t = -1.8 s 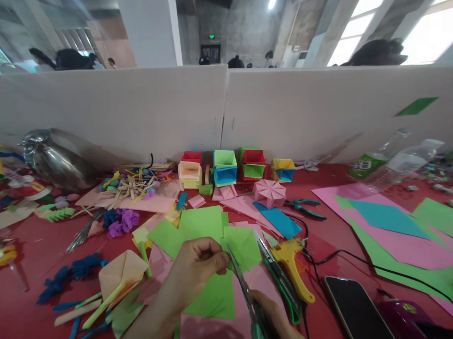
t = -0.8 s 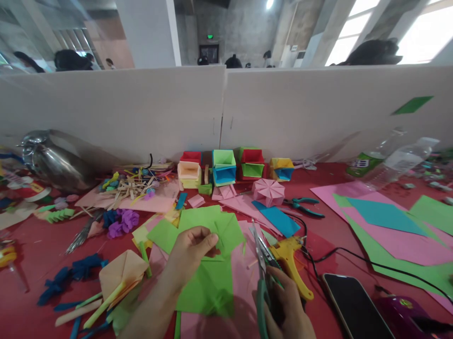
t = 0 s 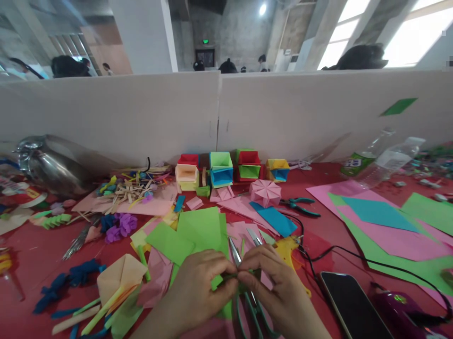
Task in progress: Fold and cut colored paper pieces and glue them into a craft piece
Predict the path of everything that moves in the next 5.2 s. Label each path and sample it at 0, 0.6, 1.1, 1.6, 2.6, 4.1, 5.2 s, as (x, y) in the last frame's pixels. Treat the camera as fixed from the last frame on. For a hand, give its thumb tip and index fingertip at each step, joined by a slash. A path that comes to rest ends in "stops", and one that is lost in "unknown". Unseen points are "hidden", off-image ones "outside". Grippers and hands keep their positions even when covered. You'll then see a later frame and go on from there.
folded green paper piece: (225, 282) (230, 266) (234, 276) (229, 279) (216, 222) (218, 225) (211, 253)
left hand: (238, 278)/(238, 282) (235, 263)/(235, 267) (237, 269)/(237, 279) (226, 267)/(222, 281) (222, 235)/(210, 248) (213, 237)/(213, 211) (213, 254)/(227, 227)
right hand: (238, 267)/(238, 275) (239, 257)/(239, 266) (245, 264)/(243, 278) (232, 267)/(231, 276) (224, 247)/(220, 237) (232, 234)/(220, 213) (229, 250)/(213, 235)

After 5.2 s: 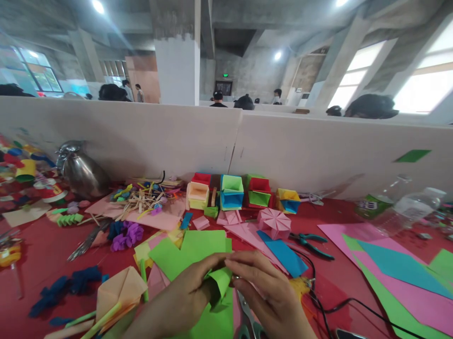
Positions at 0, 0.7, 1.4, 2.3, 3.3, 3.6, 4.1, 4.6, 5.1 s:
folded green paper piece: (220, 282) (225, 274) (233, 253) (234, 256) (235, 259) (235, 260) (231, 263) (230, 260) (231, 264)
left hand: (221, 283)/(237, 256) (224, 265)/(222, 235) (222, 262)/(225, 267) (226, 275)/(235, 277) (229, 277)/(234, 280) (228, 278)/(244, 270) (221, 263)/(224, 265) (219, 264)/(220, 259) (220, 271)/(229, 267)
right hand: (239, 281)/(226, 263) (245, 273)/(232, 260) (250, 260)/(242, 246) (245, 264)/(237, 257) (246, 267)/(244, 277) (245, 271)/(243, 282) (240, 275)/(235, 262) (235, 270)/(229, 274) (237, 271)/(224, 265)

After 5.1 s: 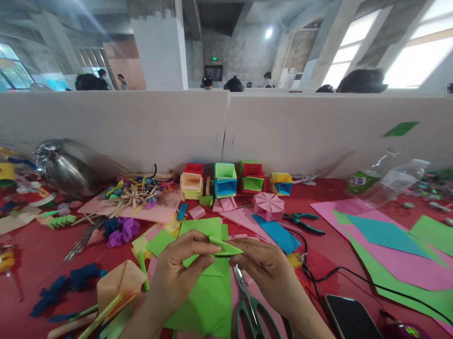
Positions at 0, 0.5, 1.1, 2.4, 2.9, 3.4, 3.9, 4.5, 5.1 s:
folded green paper piece: (224, 248) (223, 246) (225, 245) (227, 251) (227, 253) (226, 255) (227, 255) (222, 258) (226, 262)
left hand: (214, 256)/(221, 251) (213, 251)/(221, 247) (217, 259)/(231, 253) (218, 254)/(221, 256) (220, 255)/(225, 255) (220, 255)/(225, 258) (213, 247)/(217, 244) (212, 251)/(215, 252) (215, 254)/(232, 250)
right hand: (231, 254)/(218, 250) (244, 250)/(239, 253) (247, 247)/(236, 248) (234, 255)/(229, 248) (235, 255)/(229, 248) (233, 254)/(227, 249) (238, 252)/(232, 245) (236, 262)/(226, 260) (238, 253)/(232, 253)

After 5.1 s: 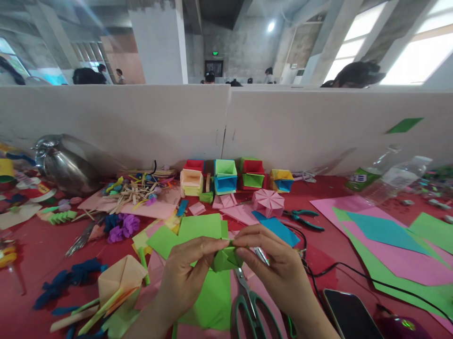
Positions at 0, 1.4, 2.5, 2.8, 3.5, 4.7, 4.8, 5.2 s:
folded green paper piece: (226, 257) (230, 252) (227, 257) (227, 259) (229, 249) (231, 238) (231, 238) (227, 238)
left hand: (215, 249)/(233, 245) (220, 252)/(221, 250) (224, 251)/(230, 250) (225, 253)/(230, 255) (222, 242)/(222, 252) (225, 249)/(224, 257) (227, 250)/(224, 257) (223, 243)/(214, 260)
right hand: (238, 248)/(232, 248) (241, 242)/(243, 249) (235, 250)/(233, 257) (235, 253)/(232, 261) (245, 236)/(241, 241) (234, 244)/(233, 242) (234, 244)/(233, 239) (233, 241)/(235, 219)

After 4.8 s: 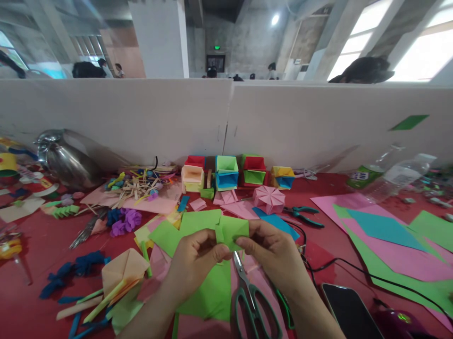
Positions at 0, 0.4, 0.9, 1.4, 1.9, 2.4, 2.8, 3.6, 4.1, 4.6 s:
folded green paper piece: (232, 233) (229, 232) (230, 229) (228, 229) (226, 229) (217, 233) (220, 237) (223, 258) (224, 246) (226, 232)
left hand: (228, 243)/(226, 251) (225, 237)/(215, 253) (228, 247)/(235, 240) (225, 246)/(229, 225) (221, 247)/(225, 220) (215, 242)/(210, 209) (216, 247)/(215, 213) (210, 266)/(230, 222) (224, 244)/(214, 207) (207, 235)/(206, 226)
right hand: (235, 238)/(235, 234) (234, 236)/(236, 214) (225, 242)/(232, 236) (230, 240)/(235, 229) (230, 241)/(233, 229) (230, 249)/(224, 238) (234, 249)/(220, 230) (237, 240)/(228, 237) (238, 242)/(233, 237) (246, 229)/(241, 227)

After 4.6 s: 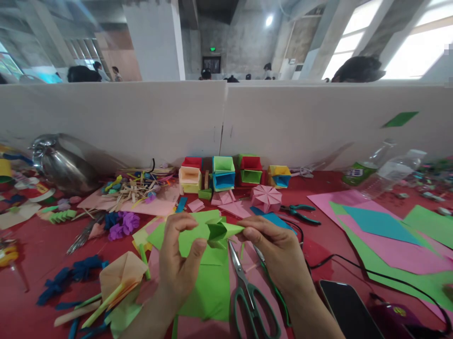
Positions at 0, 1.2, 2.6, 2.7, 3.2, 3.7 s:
left hand: (203, 235)/(202, 226) (220, 246)/(219, 230) (216, 239)/(215, 235) (216, 240)/(215, 236) (219, 244)/(219, 235) (225, 258)/(222, 231)
right hand: (241, 228)/(236, 226) (234, 234)/(228, 229) (228, 240)/(223, 235) (227, 239)/(222, 233) (231, 237)/(225, 236) (237, 237)/(233, 237)

